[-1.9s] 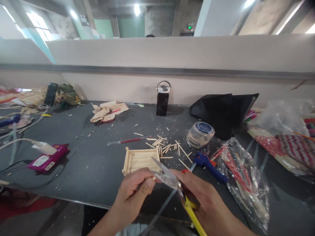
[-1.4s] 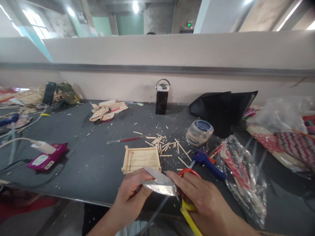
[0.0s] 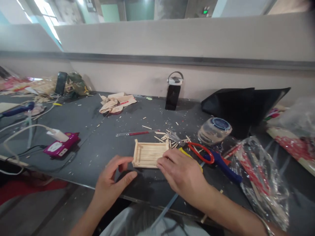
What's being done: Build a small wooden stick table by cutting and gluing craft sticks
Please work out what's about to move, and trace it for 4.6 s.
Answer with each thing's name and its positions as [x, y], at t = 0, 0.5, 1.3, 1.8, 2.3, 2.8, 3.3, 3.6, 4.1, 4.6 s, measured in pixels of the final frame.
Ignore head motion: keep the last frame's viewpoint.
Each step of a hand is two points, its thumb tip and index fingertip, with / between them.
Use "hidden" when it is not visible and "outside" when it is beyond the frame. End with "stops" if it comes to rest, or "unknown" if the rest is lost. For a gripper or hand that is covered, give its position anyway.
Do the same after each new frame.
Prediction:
red and yellow scissors: [186, 144] [186, 144] [186, 144] [186, 144] [186, 144] [186, 144] [186, 144] [185, 145] [192, 144] [188, 177]
thin wooden stick: [149, 164] [149, 162] [152, 163] [152, 164] [152, 164] [152, 164] [157, 165] [164, 161] [158, 162] [164, 169]
left hand: [135, 171]/[134, 163] [138, 166]/[140, 161] [137, 164]/[138, 164] [137, 164]/[138, 165] [137, 164]/[137, 165] [136, 164]/[138, 165] [149, 167]/[155, 160] [165, 164]/[170, 163] [163, 164]/[167, 165] [172, 173]/[179, 175]
right hand: [161, 164]/[160, 169] [158, 163]/[159, 168] [168, 167]/[166, 160] [167, 166]/[165, 165] [167, 168]/[168, 167] [168, 166]/[166, 168] [171, 166]/[166, 166] [185, 155]/[185, 144] [193, 153]/[191, 138] [203, 190]/[180, 167]

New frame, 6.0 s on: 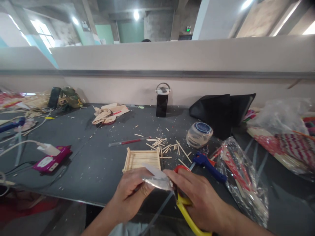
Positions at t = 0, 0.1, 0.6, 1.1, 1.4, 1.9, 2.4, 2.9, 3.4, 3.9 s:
red and yellow scissors: [174, 185] [175, 186] [176, 189] [177, 190] [176, 189] [176, 187] [176, 188] [177, 156] [176, 151] [176, 151]
thin wooden stick: [150, 179] [151, 179] [154, 182] hidden hidden hidden hidden [151, 174] [149, 186] [139, 179]
left hand: [154, 182]/[157, 193] [154, 181]/[159, 191] [152, 181]/[154, 193] [156, 184]/[156, 193] [156, 184]/[155, 195] [155, 179]/[154, 193] [155, 180]/[156, 192] [144, 180]/[156, 174] [140, 192]/[147, 189] [128, 184]/[131, 172]
right hand: [179, 196]/[164, 174] [173, 196]/[164, 174] [169, 212]/[165, 181] [176, 195]/[166, 180] [185, 197]/[167, 181] [175, 190]/[167, 180] [184, 193]/[168, 180] [182, 162]/[175, 149] [160, 183]/[156, 182] [155, 178]/[154, 186]

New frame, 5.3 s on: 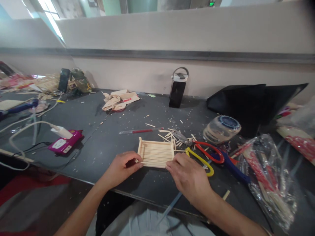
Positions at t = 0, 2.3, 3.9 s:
thin wooden stick: [155, 163] [203, 160] [168, 131]
left hand: [142, 164]/[141, 165] [197, 165]/[203, 157] [166, 135]/[171, 131]
right hand: [170, 164]/[170, 170] [232, 163]/[235, 150] unknown

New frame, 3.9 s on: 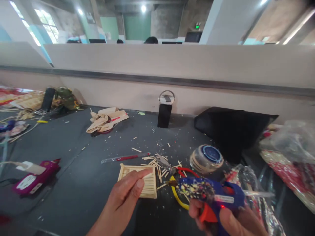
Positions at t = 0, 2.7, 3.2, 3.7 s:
thin wooden stick: [147, 176] [142, 177] [133, 158] [143, 160]
left hand: [143, 183]/[151, 174] [140, 181]/[150, 176] [138, 163]/[141, 160] [145, 161]/[147, 159]

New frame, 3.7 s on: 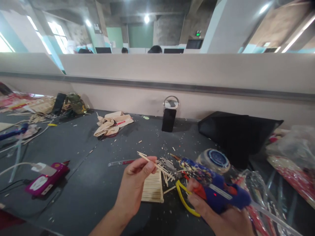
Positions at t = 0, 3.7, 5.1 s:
thin wooden stick: [152, 163] [160, 173] [146, 225]
blue hot glue gun: [217, 187] [217, 197] [195, 224]
left hand: [155, 163]/[156, 161] [151, 171]/[158, 171] [137, 224]/[146, 225]
right hand: [189, 189]/[188, 183] [205, 211]/[201, 201] [193, 211]/[187, 197]

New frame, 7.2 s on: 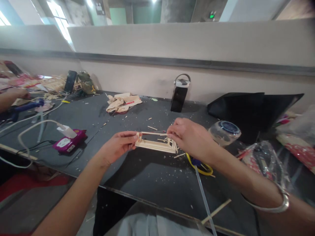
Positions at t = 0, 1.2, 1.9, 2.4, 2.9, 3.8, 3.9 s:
thin wooden stick: [155, 134] [158, 162] [157, 165] stops
small wooden stick table: [156, 144] [157, 152] stops
left hand: [139, 138]/[140, 135] [142, 164]/[145, 162] [142, 166]/[145, 161] [142, 166]/[145, 162] [142, 166]/[145, 161] [143, 167]/[146, 160] [144, 168]/[146, 157]
right hand: [170, 133]/[169, 137] [179, 159]/[176, 162] [176, 167]/[172, 170] [176, 166]/[171, 171] [176, 167]/[170, 170] [173, 165]/[170, 169] [172, 165]/[170, 167]

